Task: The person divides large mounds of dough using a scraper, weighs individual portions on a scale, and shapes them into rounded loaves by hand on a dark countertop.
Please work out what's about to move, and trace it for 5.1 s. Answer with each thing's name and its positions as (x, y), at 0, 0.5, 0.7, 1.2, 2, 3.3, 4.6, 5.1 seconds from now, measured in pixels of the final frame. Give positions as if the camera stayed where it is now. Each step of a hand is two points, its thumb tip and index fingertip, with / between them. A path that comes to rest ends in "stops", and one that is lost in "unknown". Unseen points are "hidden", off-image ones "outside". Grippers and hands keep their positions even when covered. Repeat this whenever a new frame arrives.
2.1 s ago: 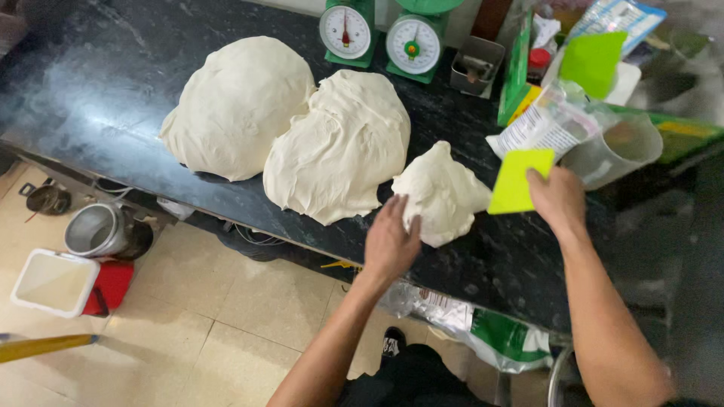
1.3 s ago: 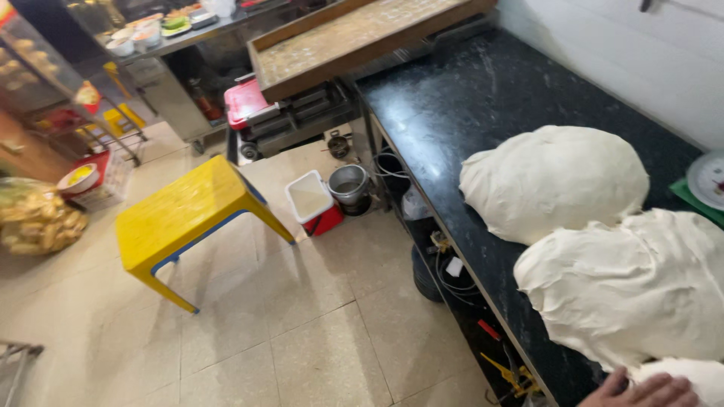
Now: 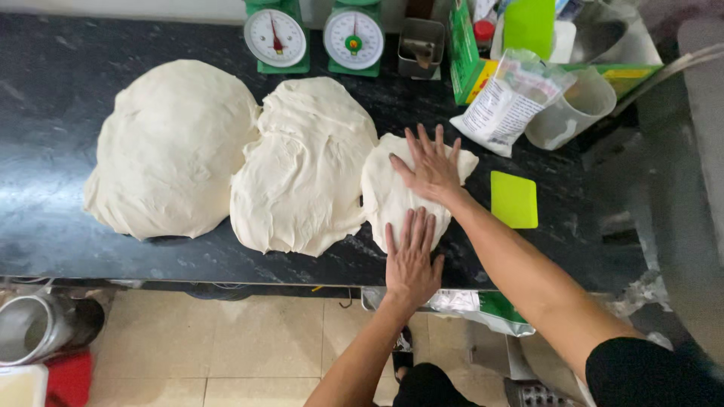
wooden-handled pastry brush: (420, 52) (420, 52) (420, 52) (420, 52) (438, 25) (178, 90) (193, 171) (335, 66)
left hand: (441, 250)/(426, 208) (433, 270)/(428, 229) (410, 270)/(408, 235) (307, 177)/(301, 147) (271, 119)/(264, 96) (38, 183)/(46, 170) (181, 99)/(166, 80) (240, 174)/(231, 138)
right hand: (394, 158)/(409, 129) (420, 180)/(426, 157) (411, 212)/(418, 179) (422, 80)/(447, 66) (435, 27)/(441, 28) (181, 66)/(197, 71) (215, 187)/(219, 186) (336, 52)/(349, 57)

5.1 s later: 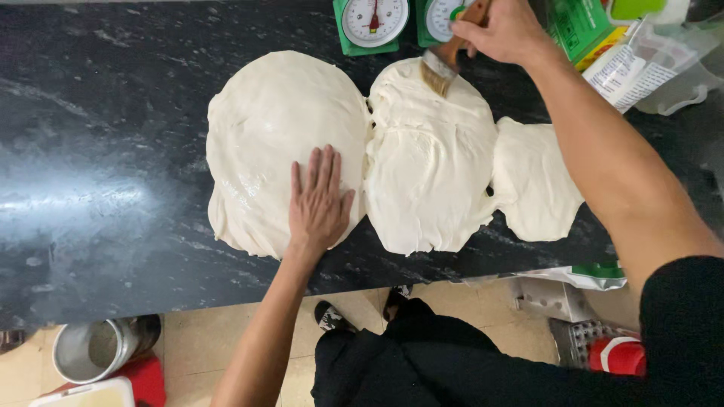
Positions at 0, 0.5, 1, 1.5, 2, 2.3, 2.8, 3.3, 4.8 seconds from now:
lime-yellow plastic dough scraper: (631, 160) (631, 160) (631, 160) (631, 160) (631, 160) (631, 160) (631, 160) hidden (598, 101)
wooden-handled pastry brush: (452, 51) (440, 202) (550, 85) (575, 219) (583, 193) (639, 95) (522, 18) (495, 12) (495, 12)
left hand: (350, 190)/(332, 150) (388, 177)/(369, 144) (439, 87)/(425, 59) (489, 182)/(486, 146) (538, 124)/(524, 98) (558, 195)/(561, 164) (373, 138)/(360, 98) (197, 150)/(164, 140) (334, 40)/(329, 36)
right hand: (450, 33)/(460, 36) (451, 193)/(443, 189) (541, 93)/(544, 86) (603, 209)/(596, 209) (576, 208)/(575, 201) (640, 102)/(637, 97) (529, 10)/(520, 14) (543, 68)/(534, 70) (599, 99)/(611, 87)

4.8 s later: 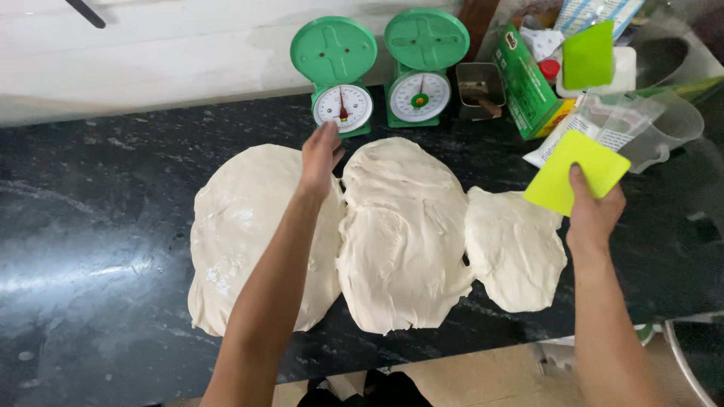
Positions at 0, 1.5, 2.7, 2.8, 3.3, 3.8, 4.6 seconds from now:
lime-yellow plastic dough scraper: (575, 173) (176, 214) (226, 211) (211, 238) (262, 214) (206, 259) (273, 246)
round portion of white dough: hidden hidden (257, 262) (250, 277) (239, 283) (215, 325) (235, 314)
left hand: (332, 128)/(329, 121) (194, 230)/(186, 225) (222, 233)/(223, 229) (215, 255)/(213, 252) (238, 252)/(246, 225) (208, 288)/(213, 275) (245, 274)/(250, 257)
right hand: (575, 171)/(585, 160) (203, 209)/(204, 203) (234, 220)/(236, 215) (216, 247)/(222, 240) (263, 218)/(279, 212) (209, 259)/(226, 252) (264, 254)/(269, 248)

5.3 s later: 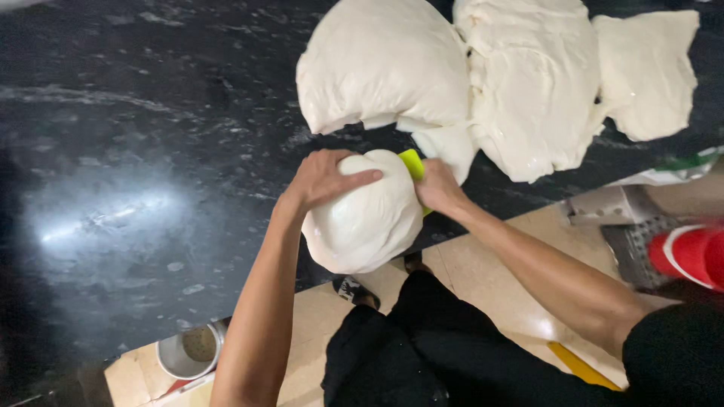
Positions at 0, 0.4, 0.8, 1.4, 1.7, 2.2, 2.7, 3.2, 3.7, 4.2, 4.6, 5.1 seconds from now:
lime-yellow plastic dough scraper: (413, 167) (395, 146) (380, 180) (357, 179) (370, 156) (406, 158) stops
round portion of white dough: (362, 213) (322, 207) (324, 204) (291, 195) (283, 206) (275, 204) (405, 14) outside outside outside outside outside
left hand: (376, 176)/(355, 163) (288, 173)/(260, 156) (300, 169)/(297, 162) (240, 164)/(240, 152) (215, 201)/(209, 185) (233, 217)/(216, 198) outside outside outside outside outside outside
right hand: (401, 173)/(403, 173) (392, 135)/(397, 141) (366, 188)/(366, 188) (347, 168)/(348, 167) (362, 145)/(374, 144) (289, 167)/(291, 133) outside outside outside outside outside outside

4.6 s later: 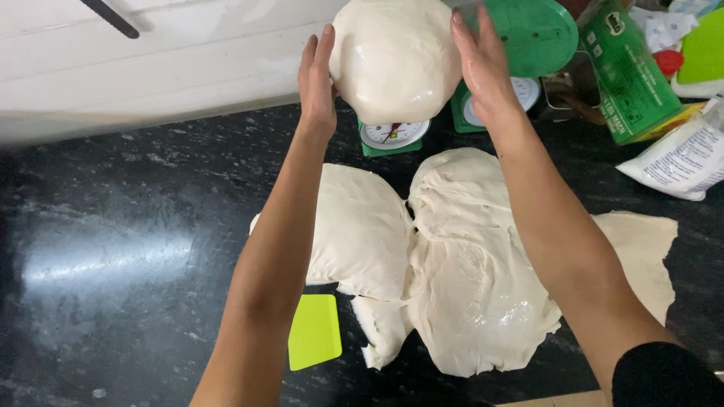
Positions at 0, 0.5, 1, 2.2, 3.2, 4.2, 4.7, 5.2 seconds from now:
round portion of white dough: (395, 60) (382, 55) (362, 37) (73, 247) (41, 252) (12, 192) (35, 188) (41, 194)
left hand: (329, 37)/(312, 36) (339, 28)/(338, 28) (357, 27)/outside (3, 221)/(17, 224) outside/(17, 238) outside outside outside
right hand: (454, 21)/(476, 0) (418, 20)/(413, 18) (436, 25)/outside (43, 203)/(95, 178) (6, 213)/(56, 217) (19, 161)/(79, 160) (7, 183)/outside outside

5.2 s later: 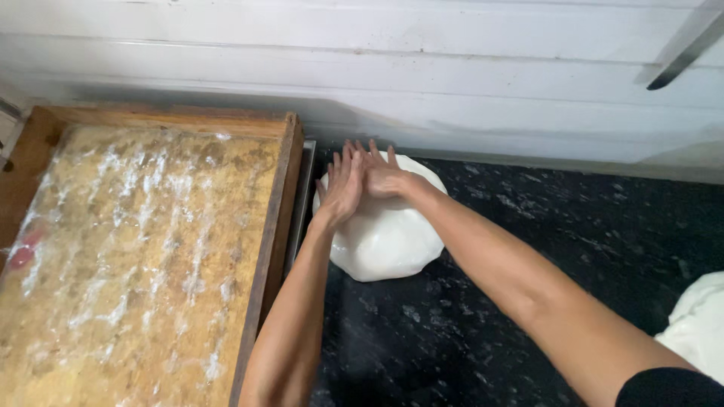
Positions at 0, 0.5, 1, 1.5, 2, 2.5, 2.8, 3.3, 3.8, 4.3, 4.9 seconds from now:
round portion of white dough: (381, 217) (372, 207) (384, 220) (405, 221) (392, 226) (398, 228) (395, 221) (393, 216) (400, 235) (398, 220) (398, 220)
left hand: (366, 157)/(349, 146) (400, 150)/(397, 129) (412, 209)/(394, 177) (378, 224)/(358, 195) (380, 193)/(370, 163) (377, 172)/(367, 152) (383, 166)/(363, 149) (409, 207)/(390, 179) (409, 256)/(397, 224) (431, 297)/(405, 259) outside
right hand: (347, 206)/(349, 150) (370, 197)/(369, 144) (395, 207)/(405, 168) (389, 226)/(394, 191) (379, 213)/(385, 176) (376, 198)/(375, 162) (376, 170)/(376, 143) (401, 195)/(401, 163) (405, 247)/(406, 212) (606, 336)/(630, 310) outside

